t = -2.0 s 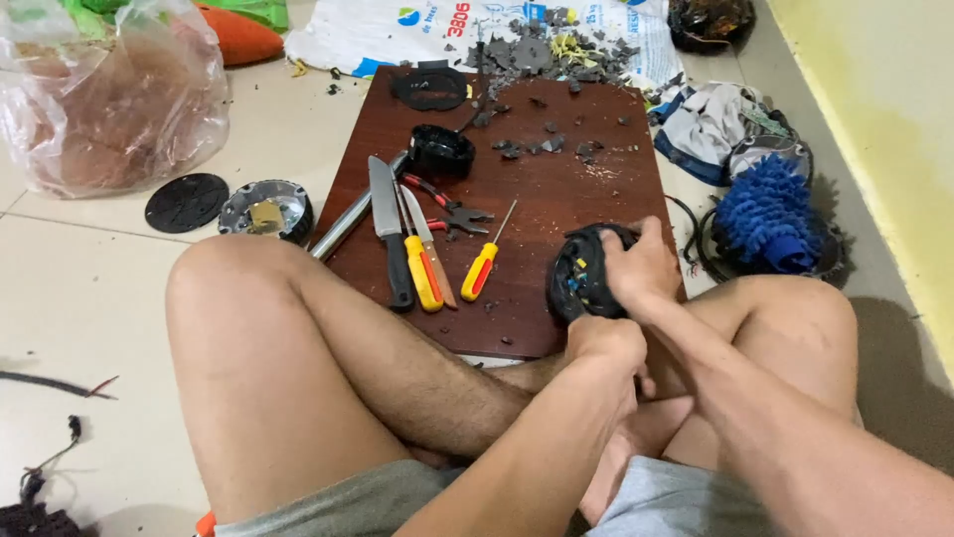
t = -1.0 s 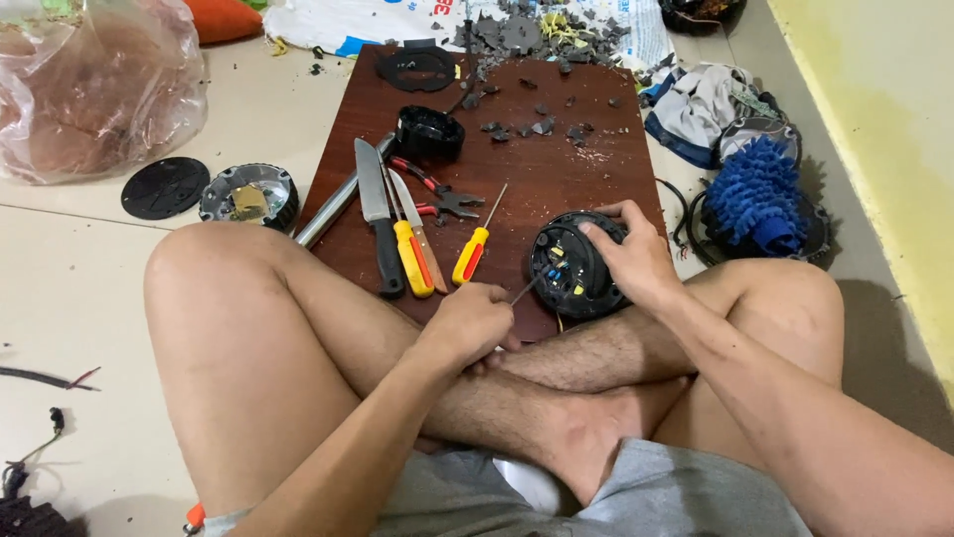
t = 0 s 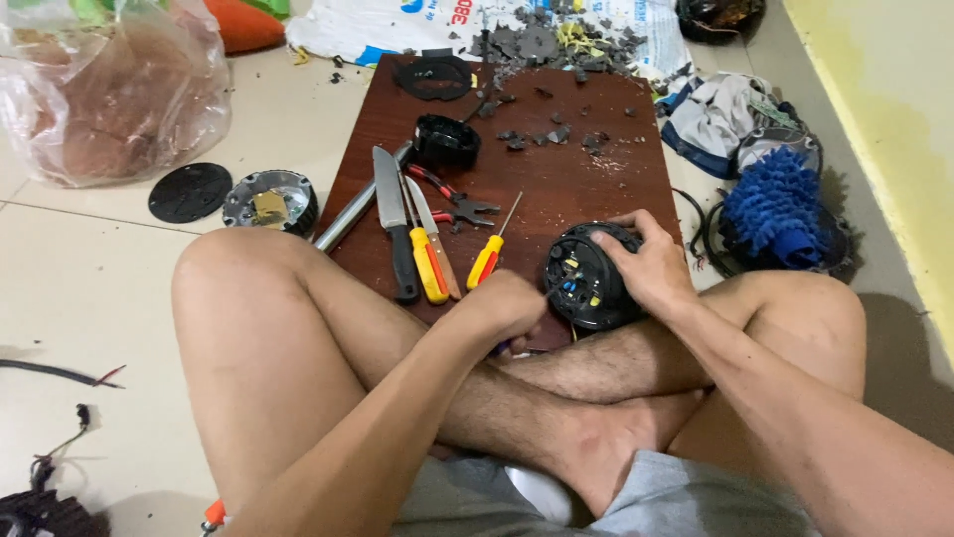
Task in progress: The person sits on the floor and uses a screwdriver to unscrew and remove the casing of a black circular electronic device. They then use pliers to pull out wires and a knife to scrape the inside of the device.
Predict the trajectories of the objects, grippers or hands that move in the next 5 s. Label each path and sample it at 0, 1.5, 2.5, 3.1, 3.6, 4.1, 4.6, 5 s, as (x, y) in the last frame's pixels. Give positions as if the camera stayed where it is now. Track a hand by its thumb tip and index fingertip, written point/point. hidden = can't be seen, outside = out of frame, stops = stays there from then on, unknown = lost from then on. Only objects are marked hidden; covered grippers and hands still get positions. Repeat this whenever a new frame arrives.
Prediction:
black circular electronic device: (593, 276) (604, 273) (612, 257) (613, 268) (606, 267) (610, 267) (624, 264) (619, 264)
blue-handled screwdriver: (510, 340) (557, 307) hidden hidden hidden (536, 335) (559, 303) (525, 274)
left hand: (532, 315)/(539, 333) (546, 332)/(553, 321) (609, 309)/(608, 320) (557, 325)/(558, 321) (597, 336)/(585, 327) (551, 313)/(555, 299) (552, 311)/(560, 303) (490, 293)/(480, 276)
right hand: (597, 230)/(609, 219) (608, 233)/(620, 220) (632, 232)/(664, 234) (625, 227)/(645, 220) (619, 230)/(638, 220) (623, 228)/(642, 219) (638, 221)/(652, 212) (635, 227)/(634, 208)

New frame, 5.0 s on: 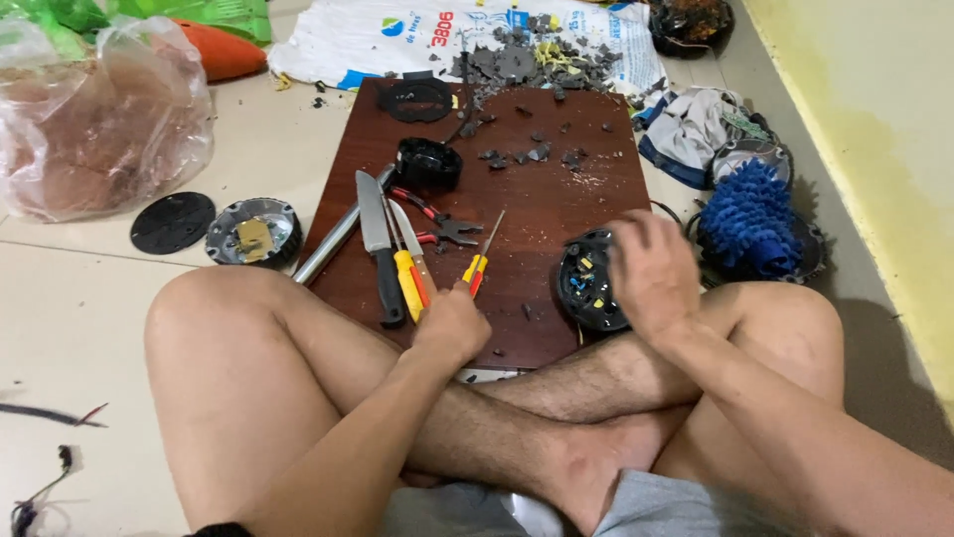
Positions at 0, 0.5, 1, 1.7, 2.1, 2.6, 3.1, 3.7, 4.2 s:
black circular electronic device: (599, 280) (600, 252) (619, 203) (651, 219) (634, 241) (616, 226) (608, 213) stops
blue-handled screwdriver: (507, 294) (464, 261) (458, 261) (443, 253) (406, 238) (426, 249) (415, 242) (408, 248) (407, 246)
small yellow and red screwdriver: (477, 267) (477, 267) (477, 267) (477, 267) (477, 267) (477, 267) (456, 262) stops
left hand: (474, 314)/(464, 296) (459, 304)/(456, 285) (456, 306)/(452, 286) (452, 292)/(425, 263) (443, 299)/(424, 268) (470, 309)/(478, 299) (434, 291)/(436, 273) (423, 285)/(421, 286) (437, 286)/(422, 290)
right hand: (611, 246)/(609, 228) (605, 238)/(638, 226) (615, 229)/(642, 193) (660, 222)/(689, 211) (643, 236)/(663, 218) (607, 259)/(612, 223) (490, 323)/(482, 302) (480, 316)/(472, 275) (461, 335)/(468, 319)

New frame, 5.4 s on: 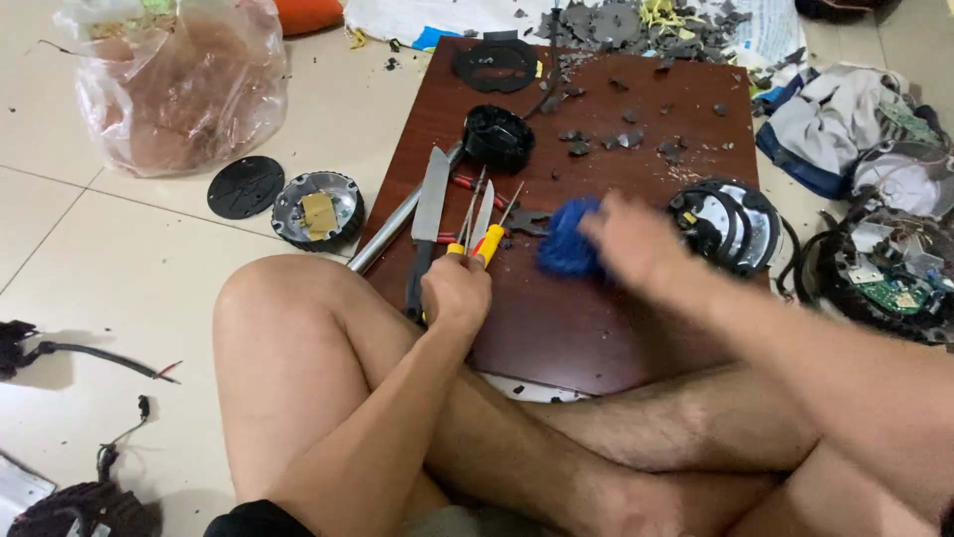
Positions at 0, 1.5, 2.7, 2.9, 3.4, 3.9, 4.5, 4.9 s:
black circular electronic device: (723, 228) (718, 267) (723, 265) (723, 265) (723, 265) (723, 265) (723, 265) (703, 288)
blue-handled screwdriver: (467, 236) (476, 238) (472, 250) (487, 256) (526, 272) (501, 268) stops
red and black pliers: (507, 218) (507, 218) (510, 214) (508, 225) (579, 259) (599, 294) (585, 345) (598, 312)
blue microfiber mitt: (574, 239) (604, 119) stops
small yellow and red screwdriver: (490, 240) (510, 254) (507, 255) (487, 246) (469, 239) (465, 209) stops
left hand: (475, 260)/(467, 267) (496, 277)/(466, 265) (511, 305)/(511, 298) (503, 276)/(501, 275) (527, 302)/(508, 262) (545, 333)/(578, 266) (592, 367)/(551, 358) (571, 323)/(567, 306)
right hand: (585, 231)/(602, 233) (697, 291)/(696, 261) (531, 244)/(534, 204) (542, 246)/(555, 226) (590, 313)/(618, 283) (630, 315)/(635, 337) (708, 282)/(735, 252) (743, 278)/(763, 253)

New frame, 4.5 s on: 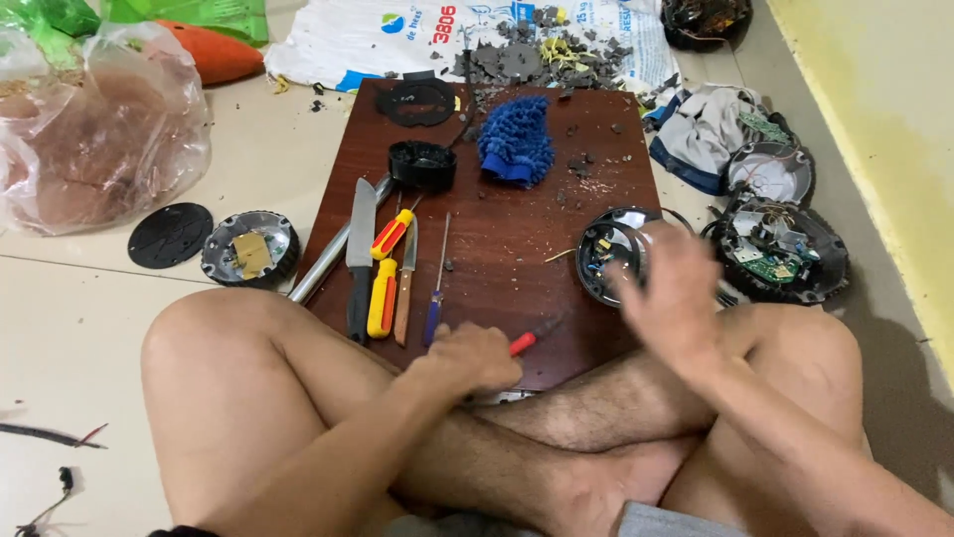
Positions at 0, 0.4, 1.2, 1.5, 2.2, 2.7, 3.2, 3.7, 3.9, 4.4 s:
black circular electronic device: (626, 257) (615, 276) (597, 300) (594, 303) (590, 309) (592, 309) (579, 303) (586, 304) stops
red and black pliers: (522, 343) (531, 313) (531, 335) (539, 374) (566, 396) (567, 393) (525, 373) (551, 365) (536, 370) (448, 327)
left hand: (528, 360)/(493, 360) (506, 323)/(501, 309) (526, 335)/(509, 338) (558, 357)/(554, 383) (583, 366)/(591, 385) (583, 362)/(586, 382) (563, 368)/(556, 390) (567, 373)/(563, 390) (563, 364)/(561, 382) (468, 319)/(462, 328)
right hand: (610, 267)/(627, 239) (639, 261)/(655, 239) (625, 272)/(627, 249) (621, 274)/(622, 252) (595, 266)/(628, 264) (567, 257)/(581, 256) (572, 243)/(584, 216) (614, 297)/(603, 289) (664, 264)/(656, 256) (669, 234)/(689, 233)

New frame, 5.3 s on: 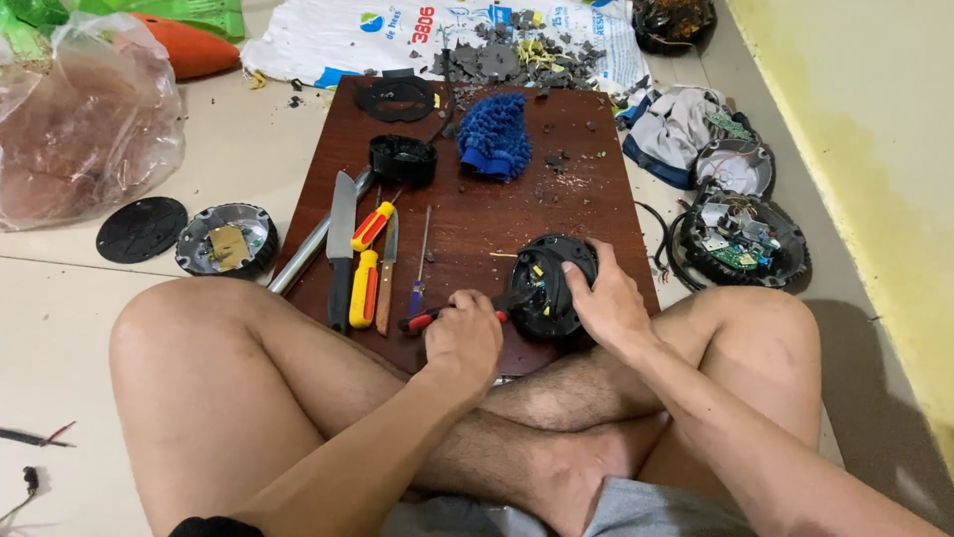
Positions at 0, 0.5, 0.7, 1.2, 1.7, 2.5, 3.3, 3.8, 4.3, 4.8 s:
red and black pliers: (470, 313) (471, 315) (475, 313) (490, 334) hidden hidden (454, 319) (499, 335) (488, 344) (491, 346)
left hand: (478, 320)/(465, 298) (479, 317)/(471, 310) (488, 321)/(475, 317) (508, 344)/(492, 356) (496, 333)/(497, 337) (507, 331)/(494, 325) (489, 309)/(483, 304) (530, 333)/(525, 335) (528, 339)/(513, 351) (526, 337)/(521, 344)
right hand: (570, 265)/(588, 241) (569, 265)/(589, 241) (570, 268)/(588, 244) (570, 263)/(583, 238) (574, 272)/(590, 245) (572, 268)/(595, 244) (575, 269)/(595, 244) (570, 268)/(590, 238) (574, 268)/(595, 239) (551, 290)/(565, 244)

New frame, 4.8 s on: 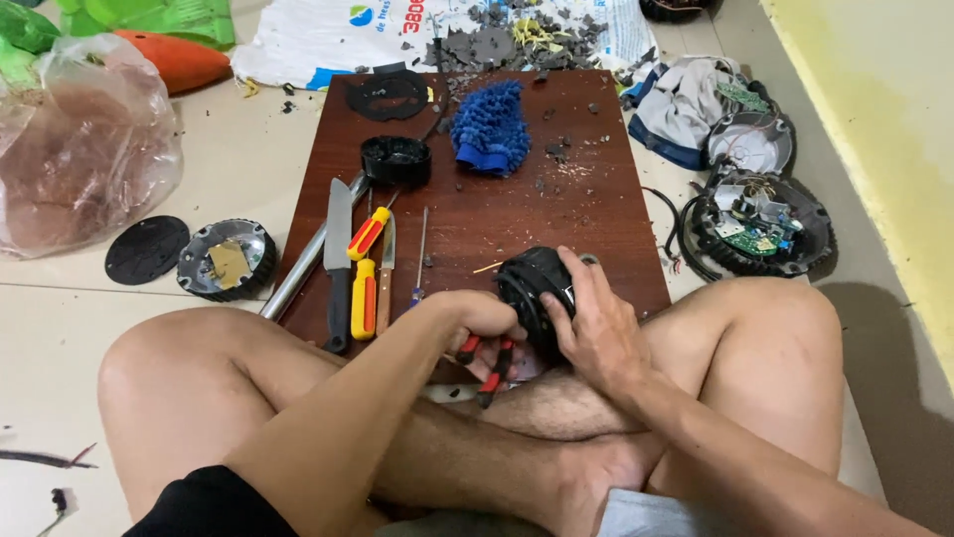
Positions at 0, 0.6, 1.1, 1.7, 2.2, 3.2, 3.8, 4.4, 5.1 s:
black circular electronic device: (543, 301) (553, 292) (547, 288) (548, 292) (555, 303) (568, 273) (570, 273) (561, 279) (573, 297)
blue-handled screwdriver: (420, 272) (420, 272) (420, 272) (420, 272) (420, 272) (420, 272) (420, 272) (420, 272) (431, 305)
red and black pliers: (492, 355) (467, 330) (448, 311) (447, 313) (475, 370) (511, 312) (487, 322) (414, 286) (376, 290)
left hand: (527, 345)/(523, 352) (486, 333)/(481, 324) (467, 329)/(471, 297) (476, 323)/(479, 308) (506, 362)/(503, 372) (520, 325)/(514, 312) (506, 344)/(498, 325) (419, 297)/(402, 290) (434, 301)/(428, 296)
right hand: (548, 298)/(561, 248) (567, 267)/(582, 239) (544, 254)/(555, 237) (549, 260)/(558, 243) (566, 270)/(579, 249) (587, 302)/(582, 250) (699, 230)/(707, 218) (558, 273)/(604, 232) (572, 290)/(601, 243)

